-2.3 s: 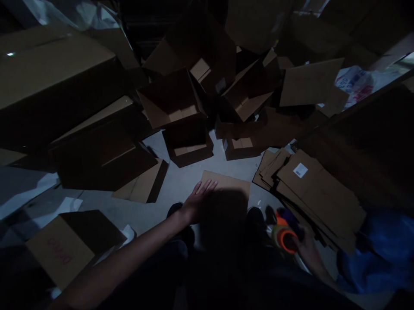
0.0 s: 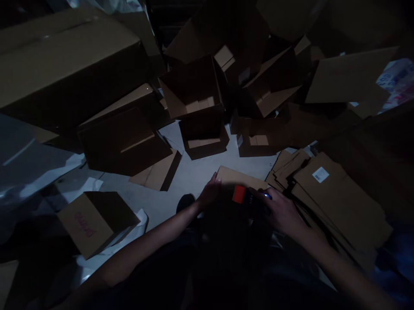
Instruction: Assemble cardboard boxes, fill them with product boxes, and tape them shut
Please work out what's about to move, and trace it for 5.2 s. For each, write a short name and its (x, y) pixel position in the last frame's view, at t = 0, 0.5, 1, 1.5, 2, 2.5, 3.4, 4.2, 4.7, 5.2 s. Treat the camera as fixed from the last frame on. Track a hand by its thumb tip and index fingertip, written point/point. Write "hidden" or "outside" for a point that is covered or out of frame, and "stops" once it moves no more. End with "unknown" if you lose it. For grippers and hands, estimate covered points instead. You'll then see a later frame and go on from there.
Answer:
small brown cardboard box: (237, 195) (240, 194) (242, 190) (237, 191) (233, 191) (319, 105) (332, 87) stops
small brown cardboard box: (342, 202) (342, 202) (342, 202) (342, 202) (342, 202) (342, 202) (339, 188) (338, 186) (299, 197) (240, 205)
orange and blue tape dispenser: (249, 197) (282, 211) (284, 214) (298, 221) hidden hidden (315, 251) (315, 251) hidden hidden
left hand: (216, 176)/(215, 172) (221, 176)/(221, 171) (271, 215)/(276, 199) (272, 218)/(273, 200) (223, 179)/(213, 167) (276, 192)/(268, 135) (229, 190)/(231, 178) (229, 189)/(231, 177) (234, 188)/(218, 159) (221, 172)/(201, 151)
right hand: (267, 208)/(252, 189) (299, 224)/(286, 206) (295, 223)/(284, 207) (315, 235)/(304, 219) unknown

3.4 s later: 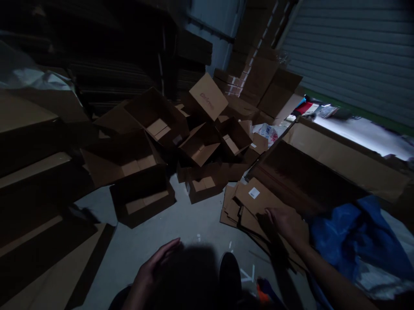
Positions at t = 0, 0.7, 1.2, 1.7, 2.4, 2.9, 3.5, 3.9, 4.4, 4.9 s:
small brown cardboard box: (272, 209) (268, 209) (240, 235) (192, 275) (174, 283) (179, 242) (181, 243) (180, 245) (189, 250) (186, 248)
orange and blue tape dispenser: (265, 292) (265, 292) hidden hidden hidden hidden hidden hidden hidden (273, 299)
left hand: (177, 260)/(180, 241) (177, 258)/(181, 239) (181, 256)/(161, 225) (165, 241)/(141, 221) (158, 249)/(142, 227) (163, 251)/(147, 227) (166, 271)/(152, 244) (155, 283)/(157, 280) (169, 259)/(176, 241) (173, 257)/(179, 238)
right hand: (265, 211)/(263, 209) (264, 206)/(264, 204) (247, 232)/(248, 238) (191, 261)/(194, 272) (199, 284)/(183, 265) (196, 215)/(191, 210) (180, 261)/(185, 267) (187, 248)/(186, 240) (229, 255)/(221, 246) outside

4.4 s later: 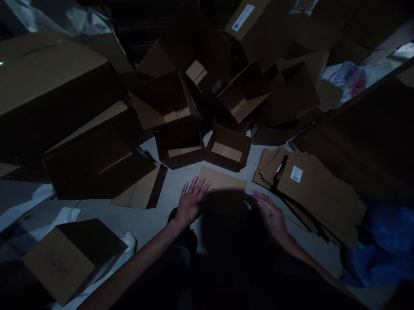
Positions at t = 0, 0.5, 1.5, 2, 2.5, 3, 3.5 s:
orange and blue tape dispenser: hidden (291, 246) (225, 199) (225, 200) (218, 199) (236, 198) (263, 210)
left hand: (205, 196)/(211, 185) (208, 196)/(213, 183) (209, 183)/(214, 191) (189, 177)/(189, 182) (196, 182)/(192, 184) (201, 180)/(204, 178) (200, 179)/(202, 175)
right hand: (258, 207)/(252, 198) (290, 255)/(295, 258) (235, 211)/(231, 192) (239, 214)/(230, 194) (232, 212)/(222, 195) (253, 212)/(242, 193) (276, 219)/(267, 205)

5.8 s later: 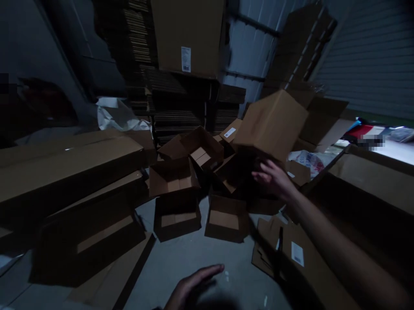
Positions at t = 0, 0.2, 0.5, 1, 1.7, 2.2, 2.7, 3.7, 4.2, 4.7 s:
small brown cardboard box: (270, 129) (252, 124) (252, 124) (252, 124) (263, 201) (260, 214) stops
small brown cardboard box: (314, 269) (314, 269) (314, 269) (314, 269) (314, 269) (335, 274) (306, 274) (214, 283) (213, 280) (233, 284)
left hand: (214, 302)/(222, 267) (211, 285)/(219, 271) (206, 295)/(212, 278) (246, 270)/(241, 253) (244, 306)/(247, 304) (230, 303)/(234, 304) (229, 300)/(230, 275) (202, 277)/(196, 248) (198, 277)/(188, 254) outside/(213, 285)
right hand: (261, 165)/(260, 161) (253, 176)/(249, 172) (310, 281)/(314, 266) (329, 307)/(324, 289) (270, 223)/(269, 224) (306, 279)/(300, 266) (320, 273)/(312, 258) (242, 257)/(240, 263) (232, 283)/(227, 281) (216, 287)/(217, 279)

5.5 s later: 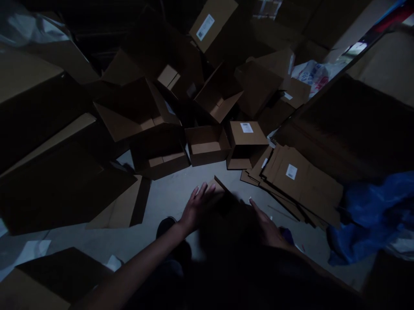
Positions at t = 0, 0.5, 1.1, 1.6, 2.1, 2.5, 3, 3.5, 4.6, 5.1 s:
small brown cardboard box: (223, 211) (225, 207) (222, 197) (218, 199) (213, 202) (213, 202) (216, 203) (221, 201) (223, 196) (225, 201)
orange and blue tape dispenser: (286, 236) (287, 235) (289, 234) (238, 202) (229, 206) (218, 200) (217, 199) (239, 212) (265, 218) hidden
left hand: (209, 205)/(220, 197) (210, 218)/(218, 204) (209, 209)/(221, 194) (214, 210)/(217, 192) (216, 195)/(218, 199) (196, 179)/(194, 184) (199, 185)/(196, 184) (205, 183)/(207, 187) (247, 223)/(256, 204) (220, 196)/(215, 179)
right hand: (252, 221)/(247, 202) (268, 218)/(266, 199) (293, 237)/(292, 240) (245, 213)/(246, 192) (242, 220)/(239, 198) (235, 218)/(226, 199) (233, 214)/(222, 195) (266, 229)/(254, 211) (279, 227)/(274, 221) unknown

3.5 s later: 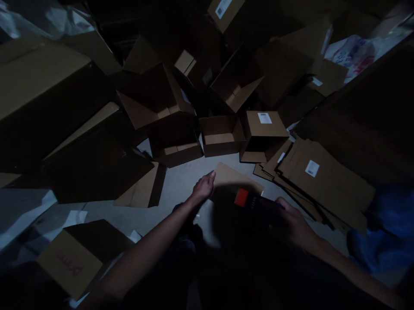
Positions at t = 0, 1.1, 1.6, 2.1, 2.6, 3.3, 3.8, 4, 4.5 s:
small brown cardboard box: (233, 191) (235, 186) (237, 191) (223, 185) (219, 117) stops
small brown cardboard box: (330, 183) (330, 183) (330, 183) (330, 183) (330, 183) (320, 175) (298, 185) (229, 187) (209, 192)
orange and blue tape dispenser: (251, 203) (277, 212) hidden hidden hidden (295, 236) (295, 236) hidden hidden
left hand: (217, 172)/(219, 176) (258, 215)/(269, 197) (232, 186)/(227, 169) (203, 195)/(208, 176) (201, 141)/(186, 126) (216, 189)/(211, 167) (220, 203)/(216, 177) (220, 202)/(205, 171) (198, 175)/(188, 167)
right hand: (278, 222)/(267, 203) (292, 223)/(287, 216) unknown

